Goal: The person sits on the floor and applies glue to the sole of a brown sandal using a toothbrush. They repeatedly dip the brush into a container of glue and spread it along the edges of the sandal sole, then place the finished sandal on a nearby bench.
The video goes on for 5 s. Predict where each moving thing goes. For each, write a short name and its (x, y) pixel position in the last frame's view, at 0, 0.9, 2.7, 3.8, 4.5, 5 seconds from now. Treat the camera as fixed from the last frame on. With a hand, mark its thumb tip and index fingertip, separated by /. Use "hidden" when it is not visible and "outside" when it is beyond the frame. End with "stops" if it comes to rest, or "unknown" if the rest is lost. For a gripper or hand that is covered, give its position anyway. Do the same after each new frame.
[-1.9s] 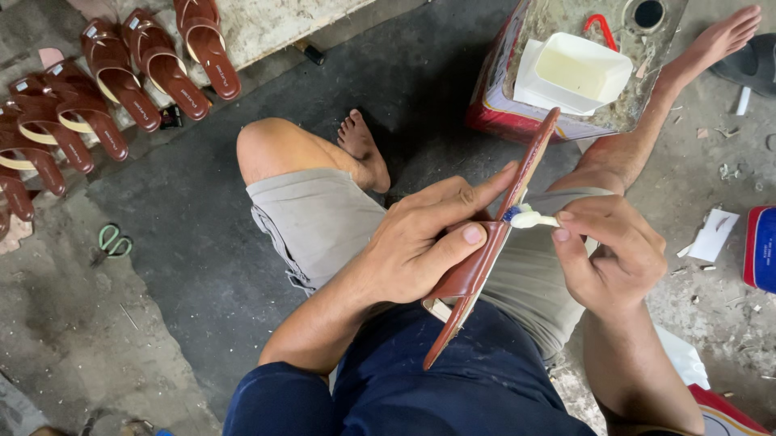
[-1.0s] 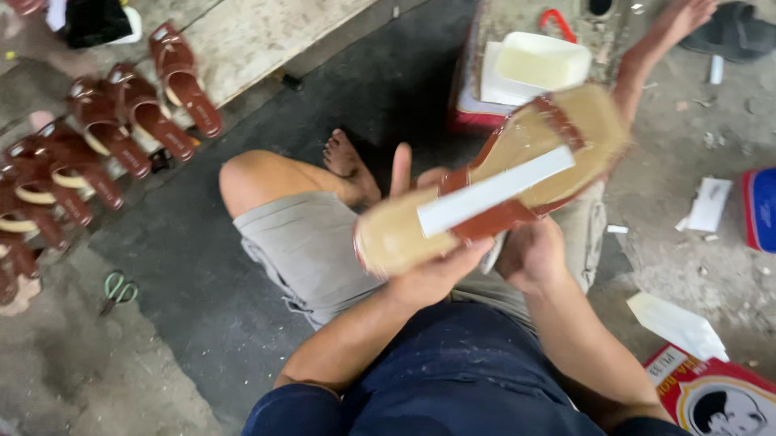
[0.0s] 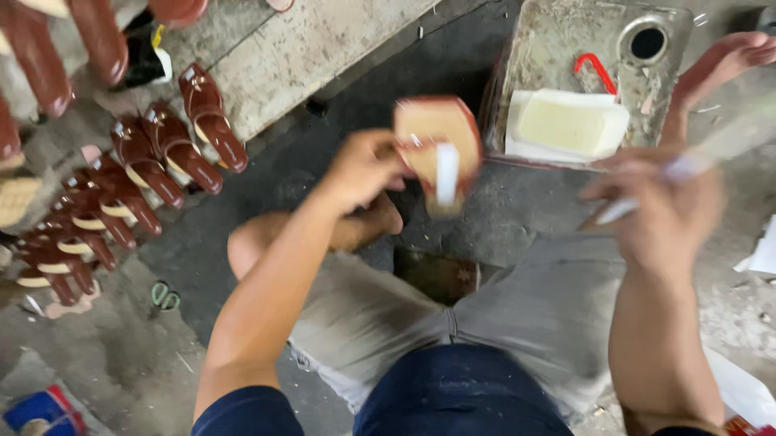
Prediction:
white and blue toothbrush: (655, 188) (674, 248) (657, 240) (600, 173) (607, 206) (504, 300)
brown sandal with tan sole: (439, 151) outside (429, 38) (429, 38) (429, 38) hidden
brown sandal with tan sole: (211, 117) (211, 117) (239, 110) (429, 279) (422, 287) (459, 321)
left hand: (411, 158)/(414, 152) (396, 21)/(392, 16) (265, 162)/(253, 146) (382, 297)/(404, 240) (457, 345)/(399, 266) (478, 376)/(441, 332)
right hand: (637, 178)/(635, 175) (701, 240)/(685, 250) (660, 188)/(649, 189) (601, 193)/(634, 163) (623, 220)/(617, 202) (516, 311)/(514, 299)

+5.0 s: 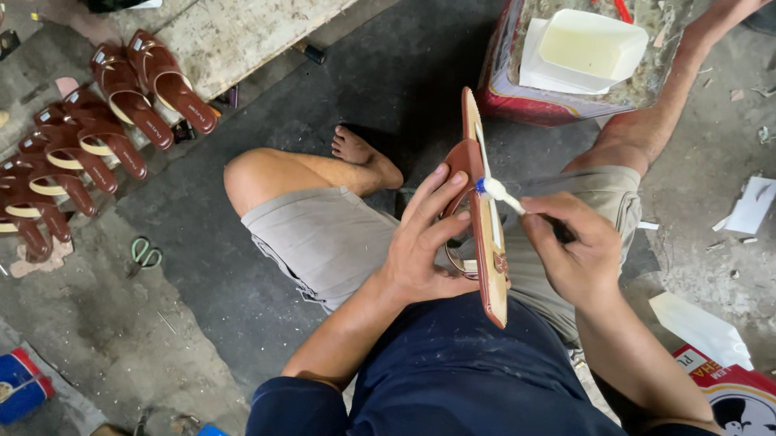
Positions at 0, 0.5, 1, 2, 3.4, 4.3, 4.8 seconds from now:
white and blue toothbrush: (519, 207) (529, 239) (525, 241) (531, 238) (545, 237) (551, 239) (555, 236)
brown sandal with tan sole: (481, 206) (482, 207) (477, 203) (492, 246) (489, 262) (482, 267) (489, 267)
left hand: (494, 274)/(466, 211) (500, 279)/(469, 217) (498, 271)/(465, 212) (496, 301)/(472, 208) (475, 286)/(487, 196) (437, 241)/(478, 189) (447, 248)/(487, 192)
right hand: (530, 218)/(529, 204) (537, 236)/(538, 225) (534, 244)/(534, 235) (538, 245)/(544, 237) (556, 225)/(563, 222) (567, 231)/(572, 228) (572, 218)/(578, 216)

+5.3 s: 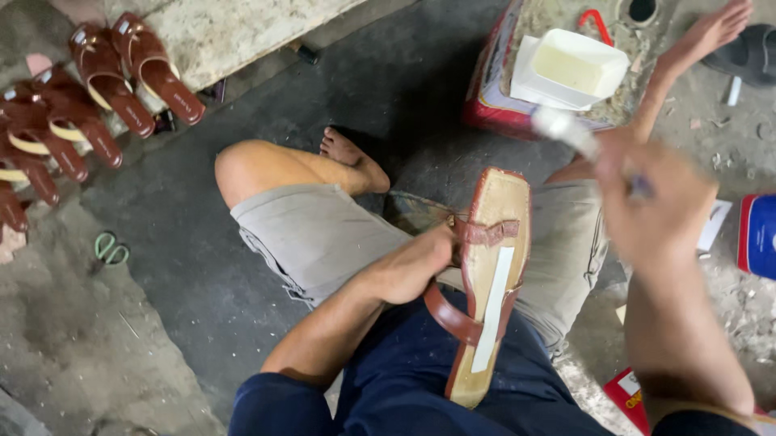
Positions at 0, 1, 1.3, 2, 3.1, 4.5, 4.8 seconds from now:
white and blue toothbrush: (592, 148) (566, 182) (530, 195) (535, 235) (541, 262) hidden hidden
brown sandal with tan sole: (487, 285) (472, 231) (491, 248) (488, 234) (440, 192) (453, 180) (450, 187)
left hand: (456, 275)/(502, 234) (468, 255)/(436, 148) (488, 283)/(463, 159) (488, 274)/(443, 148) (467, 242)/(381, 133) (466, 208)/(433, 149) (463, 213)/(421, 161)
right hand: (609, 160)/(613, 153) (576, 191)/(576, 176) (538, 199)/(541, 192) (544, 232)/(548, 225) (551, 256)/(555, 247) (588, 128)/(599, 112) (608, 65)/(611, 63)

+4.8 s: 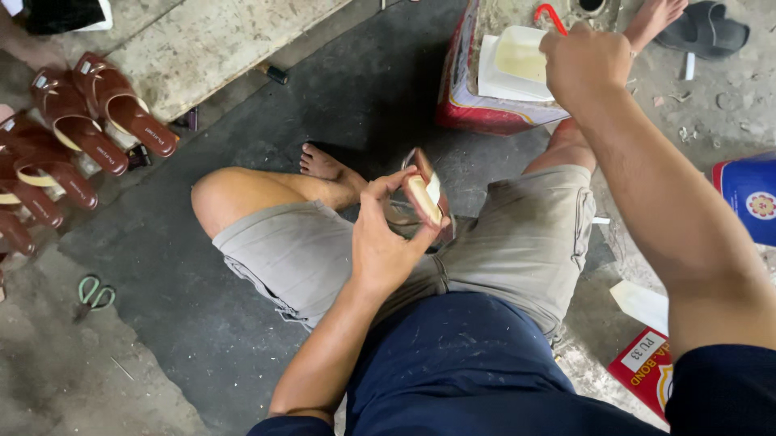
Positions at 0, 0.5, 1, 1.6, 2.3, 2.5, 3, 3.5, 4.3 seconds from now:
white and blue toothbrush: hidden (541, 179) (493, 245) (509, 253) (529, 204) (528, 205) (528, 211) (521, 221) (521, 230)
brown sandal with tan sole: (427, 197) (417, 197) (442, 205) (459, 210) (491, 235) (482, 234) (459, 252) (453, 247) (419, 196)
left hand: (443, 221)/(395, 176) (440, 223)/(402, 216) (451, 239)/(444, 240) (465, 245)/(450, 201) (480, 281)/(474, 207) (473, 272)/(469, 202) (450, 246)/(470, 187) (441, 232)/(468, 199) (373, 163)/(406, 137)
right hand: (562, 60)/(565, 58) (552, 192)/(548, 171) (502, 248)/(501, 239) (516, 253)/(519, 244) (531, 210)/(536, 201) (530, 208)/(535, 203) (533, 210)/(542, 207) (524, 216)/(535, 210) (552, 220)/(543, 211)

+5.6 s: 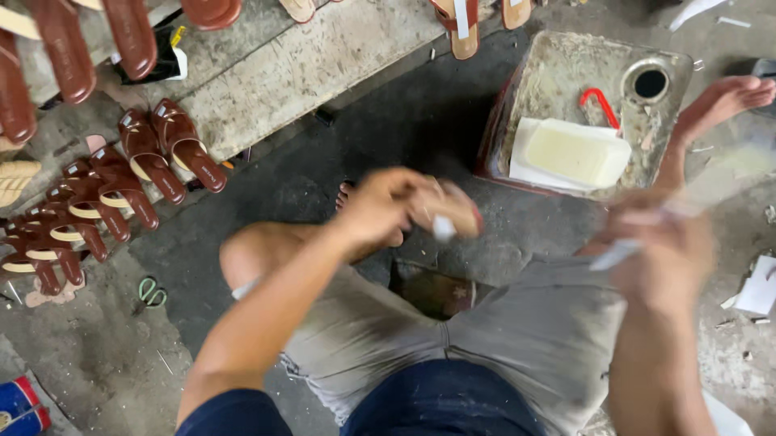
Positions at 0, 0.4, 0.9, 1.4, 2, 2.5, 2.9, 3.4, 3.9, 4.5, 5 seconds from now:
white and blue toothbrush: (649, 230) (708, 262) (698, 275) (699, 269) (686, 202) (678, 211) hidden hidden hidden (562, 295) (574, 339)
brown sandal with tan sole: (441, 208) (393, 30) (394, 25) (398, 49) stops
brown sandal with tan sole: (188, 145) (188, 145) (188, 145) (188, 145) (188, 145) (188, 145) (188, 145) (188, 145) (176, 195) (482, 252) (519, 320)
left hand: (416, 199)/(428, 187) (379, 51)/(377, 47) (378, 50)/(376, 49) (365, 62)/(364, 65) outside (315, 274)/(312, 253) (377, 288)/(368, 265) (278, 226)/(273, 225) (204, 219)/(202, 215) (460, 315)/(480, 293) (471, 331)/(503, 263)
right hand: (635, 229)/(633, 219) (757, 246)/(739, 248) (750, 269)/(717, 281) (747, 252)/(729, 257) (671, 179)/(683, 186) (667, 204)/(661, 199) (643, 191)/(641, 189) (618, 149)/(619, 147) (645, 149)/(654, 139) (475, 342)/(518, 307) (520, 377)/(548, 340)

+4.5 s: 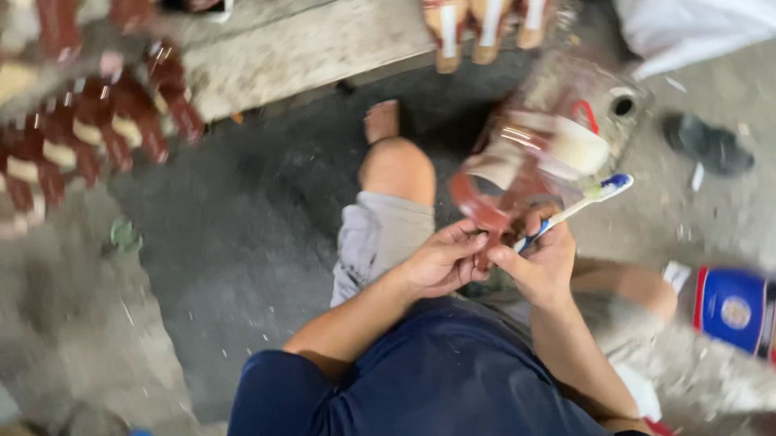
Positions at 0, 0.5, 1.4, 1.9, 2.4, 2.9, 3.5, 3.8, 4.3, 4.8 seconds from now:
white and blue toothbrush: (570, 212) (562, 271) (582, 153) (564, 247) (555, 251) (550, 268) (547, 299) (559, 294) (555, 301) (570, 280)
brown sandal with tan sole: (509, 176) (532, 233) (481, 222) (521, 228) (529, 244) (542, 246) (529, 237) (537, 254) (538, 268) (550, 269)
left hand: (477, 237)/(494, 223) (496, 236)/(515, 201) (482, 267)/(461, 192) (502, 286)/(498, 229) (507, 311)/(510, 257) (513, 319)/(523, 261) (519, 297)/(518, 231) (523, 308)/(527, 234) (523, 318)/(524, 227) (537, 316)/(535, 227)
right hand: (494, 251)/(529, 228) (516, 301)/(540, 273) (594, 167)/(591, 155) (575, 256)/(574, 243) (563, 263)/(564, 252) (561, 274)/(564, 264) (550, 300)/(560, 294) (561, 294)/(568, 288) (556, 300)/(566, 293) (575, 286)/(582, 279)

